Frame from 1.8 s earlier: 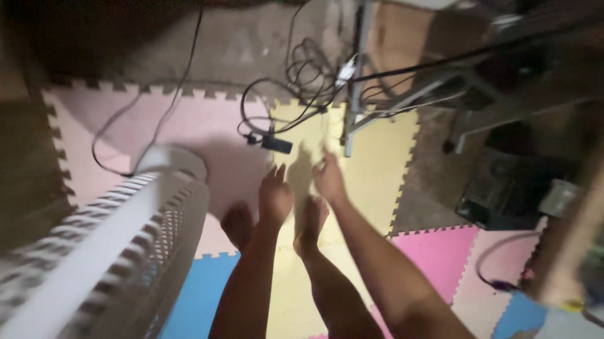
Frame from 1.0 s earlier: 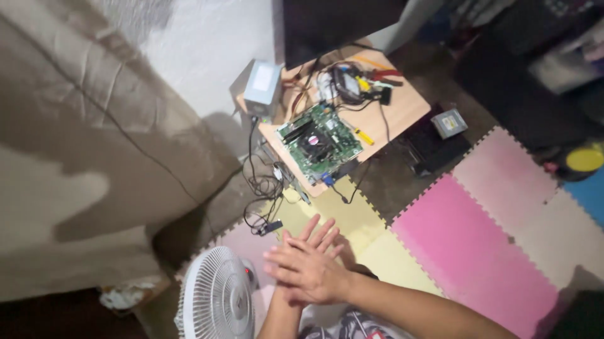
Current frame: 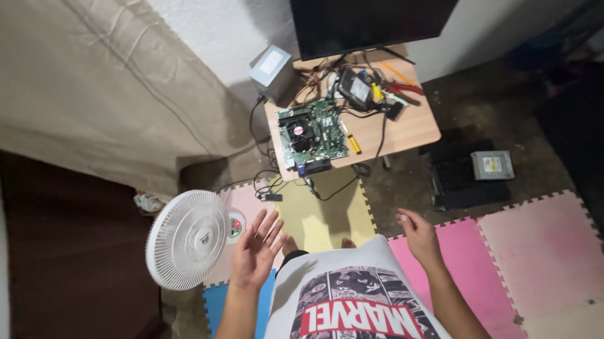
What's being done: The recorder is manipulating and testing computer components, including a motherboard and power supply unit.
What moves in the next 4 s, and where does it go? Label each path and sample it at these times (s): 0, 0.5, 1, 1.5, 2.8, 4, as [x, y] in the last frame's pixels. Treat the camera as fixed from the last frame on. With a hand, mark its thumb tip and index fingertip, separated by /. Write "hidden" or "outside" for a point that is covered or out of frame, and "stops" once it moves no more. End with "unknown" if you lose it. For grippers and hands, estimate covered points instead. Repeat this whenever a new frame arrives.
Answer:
grey metal power supply unit: [275, 73] [275, 73] [275, 73] [275, 73] [275, 73] [283, 85]
black AC power cord: [252, 124] [252, 124] [252, 124] [252, 124] [252, 124] [281, 105]
left hand: [252, 228]/[267, 212] [263, 210]/[276, 200] [274, 180]/[286, 176] [294, 157]/[304, 154] [296, 174]/[297, 169] [282, 105]/[286, 113]
right hand: [404, 217]/[401, 210] [414, 204]/[412, 196] [413, 198]/[416, 189] [429, 164]/[430, 156] [374, 114]/[375, 119] [290, 66]/[299, 47]

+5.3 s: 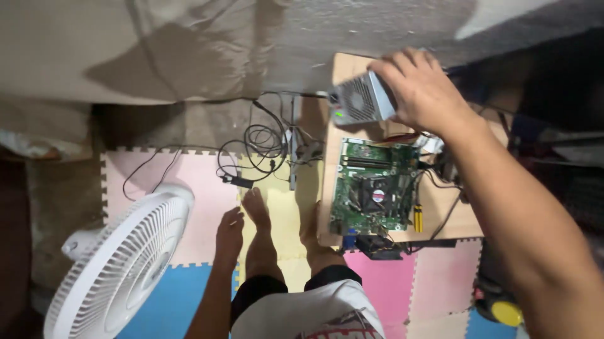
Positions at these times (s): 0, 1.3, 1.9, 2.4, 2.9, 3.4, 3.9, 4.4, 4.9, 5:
grey metal power supply unit: [368, 98] [397, 101] [394, 96] [390, 95] [390, 96] [391, 95] [390, 96] [389, 97] [384, 103] [384, 103]
left hand: [240, 213]/[239, 202] [365, 137]/[353, 86] [375, 133]/[353, 88] [375, 138]/[354, 90] [375, 140]/[354, 91] [375, 139]/[355, 91] [374, 140]/[354, 91] [363, 140]/[354, 95] [370, 143]/[370, 111] [372, 143]/[371, 113]
right hand: [394, 115]/[374, 60] [413, 127]/[415, 58] [382, 124]/[386, 105] [377, 127]/[375, 110] [377, 126]/[376, 112] [379, 124]/[379, 113] [376, 120]/[376, 111] [372, 119]/[378, 110] [376, 133]/[381, 125] [383, 129]/[385, 121]

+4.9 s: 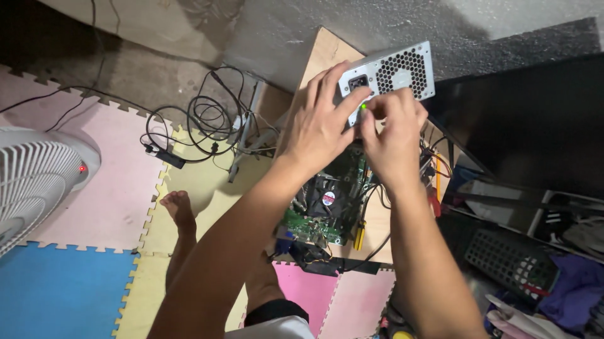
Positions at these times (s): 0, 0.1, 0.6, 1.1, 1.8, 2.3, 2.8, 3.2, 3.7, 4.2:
grey metal power supply unit: [385, 80] [386, 80] [390, 76] [395, 72] [387, 75] [392, 72] [386, 76] [362, 89] [371, 87] [376, 82]
left hand: [355, 126]/[368, 85] [357, 126]/[369, 87] [362, 120]/[361, 90] [361, 121]/[362, 93] [359, 126]/[357, 99] [359, 124]/[360, 98] [360, 127]/[355, 104] [354, 131]/[350, 110] stops
right hand: [365, 114]/[373, 106] [373, 112]/[379, 102] [385, 107]/[384, 95] [379, 109]/[375, 92] [382, 112]/[375, 97] [372, 143]/[373, 138] [386, 124]/[382, 118] [393, 90]/[390, 80] [395, 88]/[390, 80] [398, 129]/[388, 123]

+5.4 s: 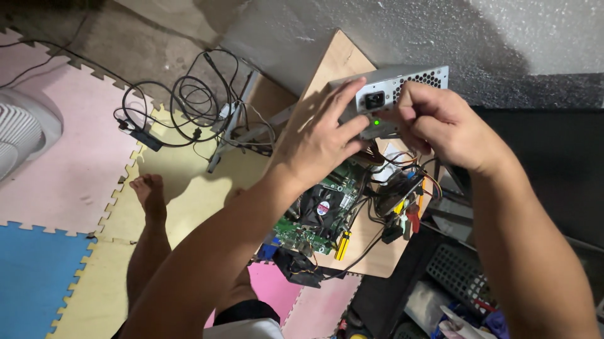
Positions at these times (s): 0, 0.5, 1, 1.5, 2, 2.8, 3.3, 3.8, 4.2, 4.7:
grey metal power supply unit: [398, 96] [400, 96] [414, 102] [434, 123] [414, 137] [402, 148] stops
black power switch with cable: [391, 229] [391, 229] [391, 229] [429, 237] [417, 220] [409, 228] [410, 221] [411, 214] stops
left hand: [360, 146]/[362, 121] [352, 136]/[360, 123] [372, 147]/[370, 125] [388, 152]/[401, 105] [359, 167]/[379, 127] [274, 237]/[251, 213] [265, 248]/[256, 226] [321, 276]/[329, 264] [332, 252]/[331, 234] [336, 246]/[323, 227]
right hand: [413, 126]/[413, 121] [399, 138]/[392, 127] [461, 153]/[458, 153] [434, 235]/[441, 230] [408, 224]/[422, 217] [410, 224]/[421, 217] [408, 221]/[418, 215] [406, 217]/[415, 212] stops

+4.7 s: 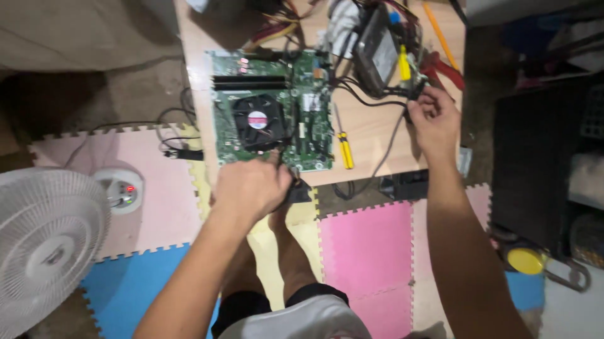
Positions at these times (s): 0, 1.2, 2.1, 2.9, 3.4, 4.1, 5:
grey metal power supply unit: [222, 9] [222, 9] [222, 9] outside outside outside outside
black power switch with cable: [414, 96] [406, 102] [404, 104] [404, 105] [404, 105] [402, 97] [399, 106]
left hand: [284, 166]/[273, 155] [253, 41]/[256, 32] [195, 33]/[173, 1] [185, 21]/outside [203, 28]/outside [186, 18]/outside [199, 32]/outside
right hand: [412, 104]/[423, 90] [402, 108]/[413, 99] [401, 110]/[412, 103] [400, 112]/[412, 103] [398, 112]/[409, 102] [394, 105]/[404, 99] [391, 113]/[402, 105]

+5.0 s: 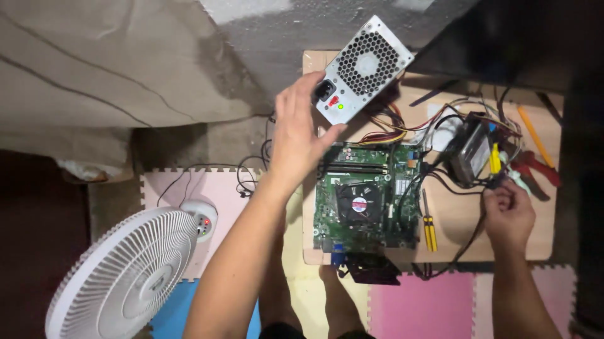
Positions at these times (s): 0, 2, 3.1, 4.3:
grey metal power supply unit: [363, 71] [355, 73] [349, 61] [338, 61]
black power switch with cable: [494, 184] hidden [484, 171] [482, 180]
left hand: [341, 130]/[317, 72] [351, 115]/[337, 74] [343, 113]/[318, 91] [292, 152]/[287, 144]

